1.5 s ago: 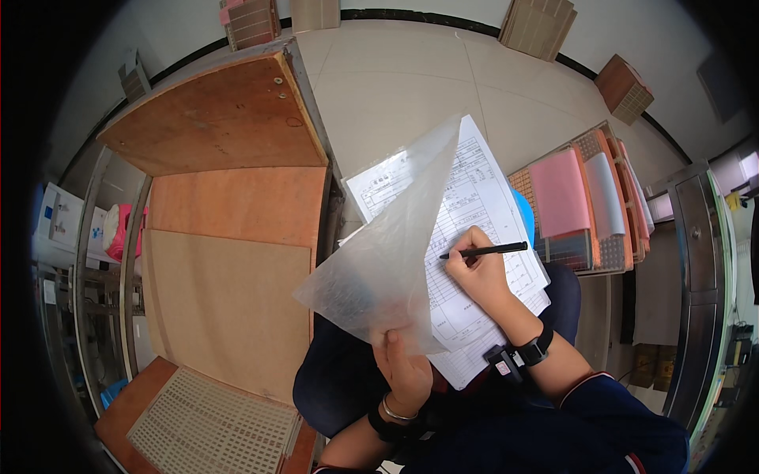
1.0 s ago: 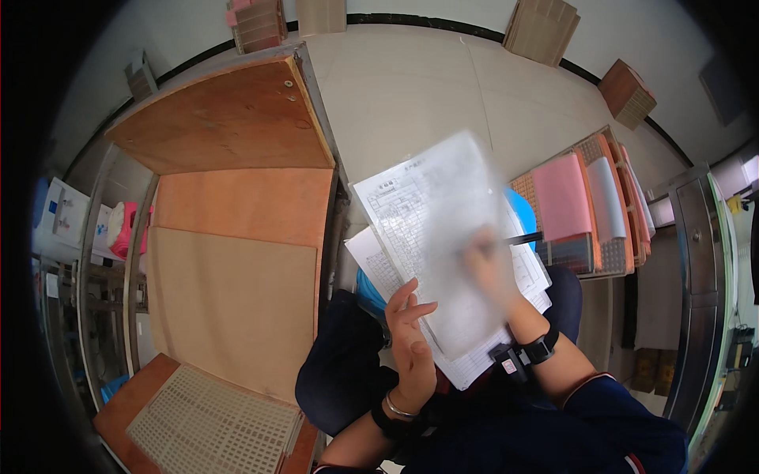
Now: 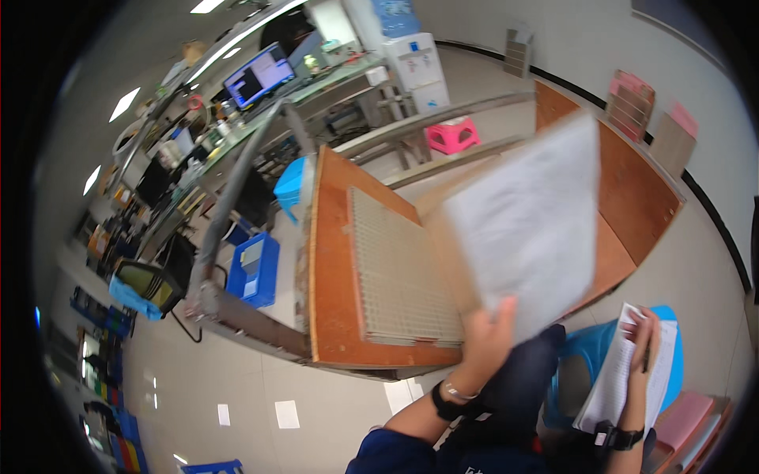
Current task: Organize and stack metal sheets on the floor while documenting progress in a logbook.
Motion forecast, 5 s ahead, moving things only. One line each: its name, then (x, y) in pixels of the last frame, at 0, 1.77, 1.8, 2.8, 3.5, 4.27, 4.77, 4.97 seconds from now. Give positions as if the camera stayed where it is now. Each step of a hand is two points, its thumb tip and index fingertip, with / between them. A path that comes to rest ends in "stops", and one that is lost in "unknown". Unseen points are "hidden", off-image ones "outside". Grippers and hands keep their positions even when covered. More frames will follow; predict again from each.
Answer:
white form in clear plastic sleeve: (528, 231) (339, 267) (331, 257) hidden hidden (377, 286) (398, 288) (405, 267)
white paper logbook: (629, 373) (636, 388) (636, 388) (638, 375) hidden hidden hidden hidden
black pen: (648, 352) (411, 329) (415, 325) (634, 429) hidden hidden hidden hidden
left hand: (510, 305)/(514, 307) (344, 318)/(323, 305) (344, 323)/(314, 311) (585, 390)/(591, 378) (604, 349)/(607, 348) (460, 341)/(457, 343) (445, 351)/(447, 348) (447, 308)/(449, 285)
right hand: (640, 319)/(633, 311) (399, 326)/(394, 302) (403, 326)/(398, 304) (636, 411)/(640, 411) unknown

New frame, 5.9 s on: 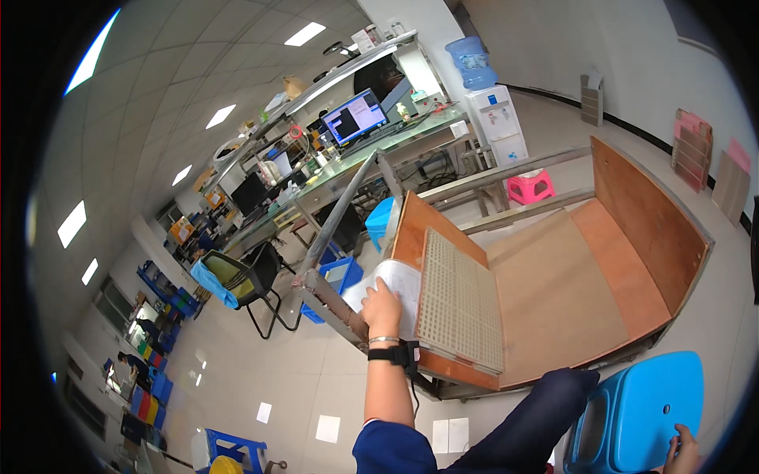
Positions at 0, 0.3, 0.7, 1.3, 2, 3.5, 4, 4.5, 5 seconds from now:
white form in clear plastic sleeve: (394, 294) (372, 290) (367, 289) (374, 279) hidden hidden hidden hidden hidden
left hand: (397, 295)/(378, 281) (396, 305)/(382, 295) (398, 320)/(391, 294) (379, 294)/(366, 282) (632, 398)/(647, 388) (657, 448)/(676, 429) (634, 449)/(657, 442) (657, 414)/(676, 410) (668, 432)/(682, 430)
right hand: (676, 438)/(679, 423) (673, 439)/(675, 426) (668, 448)/(670, 440) (659, 450)/(663, 441) unknown

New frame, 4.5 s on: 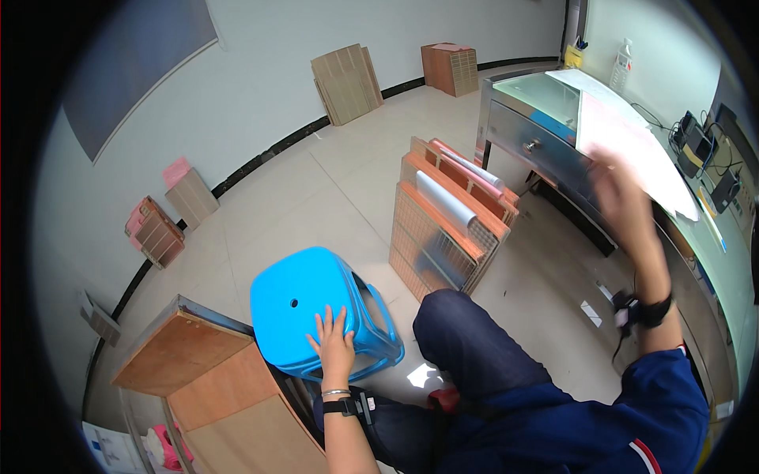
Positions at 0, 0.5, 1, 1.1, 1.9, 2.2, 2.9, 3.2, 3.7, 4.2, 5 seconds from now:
stack of copper-colored metal sheets: (431, 246) (437, 238) (429, 241) (427, 241) (423, 269) (432, 281) (443, 272) (438, 282) (438, 284) (435, 289) (433, 288)
left hand: (355, 332)/(349, 308) (368, 320)/(366, 299) (412, 310)/(417, 289) (407, 313)/(410, 293) (421, 327)/(424, 310) (435, 318)/(436, 300) (467, 293)/(433, 278) (468, 296)/(430, 288) (465, 300)/(430, 288) (458, 305)/(424, 288) (458, 307)/(424, 294)
right hand: (605, 178)/(601, 153) (475, 262)/(480, 244) (483, 252)/(490, 241) (475, 254)/(485, 245) (467, 315)/(472, 308) (477, 328)/(478, 317) (482, 320)/(477, 292) (476, 319)/(470, 304) (479, 306)/(467, 301) (477, 306)/(465, 302) (469, 312)/(464, 304)

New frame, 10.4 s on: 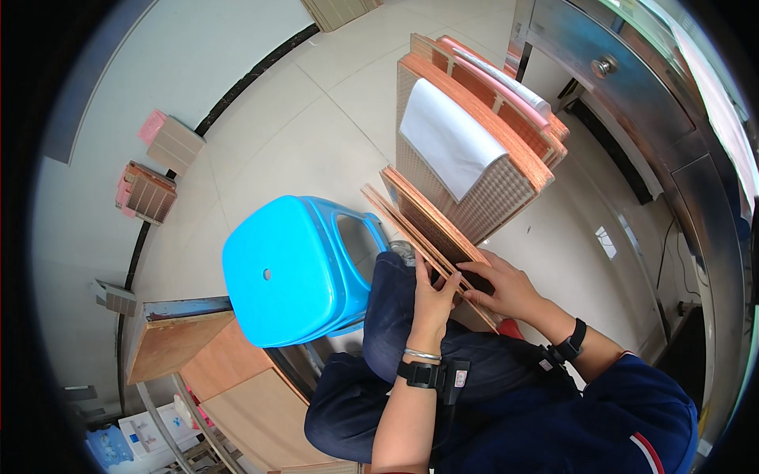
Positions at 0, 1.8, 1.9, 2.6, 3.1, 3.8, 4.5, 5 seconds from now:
stack of copper-colored metal sheets: (431, 237) (420, 239) (418, 239) (439, 276) (433, 235) (429, 261) (248, 266) (298, 286)
left hand: (458, 276)/(420, 250) (440, 259)/(406, 244) (435, 255)/(401, 242) (380, 207)/(368, 218) (361, 191)/(396, 186) (371, 207)/(383, 227) (230, 423)/(242, 433) (295, 421)/(297, 403)
right hand: (468, 298)/(465, 266) (464, 293)/(461, 258) (465, 290)/(462, 256) (487, 296)/(483, 304) (495, 308)/(494, 305) (513, 326)/(505, 342) (420, 218)/(421, 241) (389, 248)/(399, 237)

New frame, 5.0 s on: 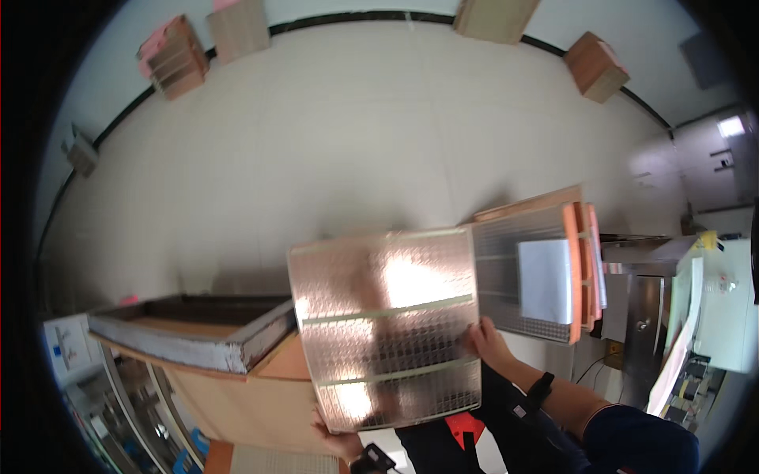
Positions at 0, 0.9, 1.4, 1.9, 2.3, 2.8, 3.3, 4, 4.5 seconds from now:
stack of copper-colored metal sheets: (389, 328) (435, 340) (425, 273) (425, 273) hidden hidden hidden hidden hidden
left hand: (312, 425)/(317, 409) (519, 387)/(505, 380) (583, 301)/(573, 294) (547, 195)/(541, 199) (465, 115)/(453, 126) (454, 106)/(447, 117) (470, 68)/(463, 80) (509, 23)/(511, 31) (509, 11)/(511, 20)
right hand: (473, 329)/(476, 319) (649, 267)/(651, 257) (646, 272)/(646, 267) (642, 288)/(645, 281) (638, 295)/(640, 286) (638, 289)/(643, 282) (628, 304)/(629, 301) (611, 63)/(607, 63) outside

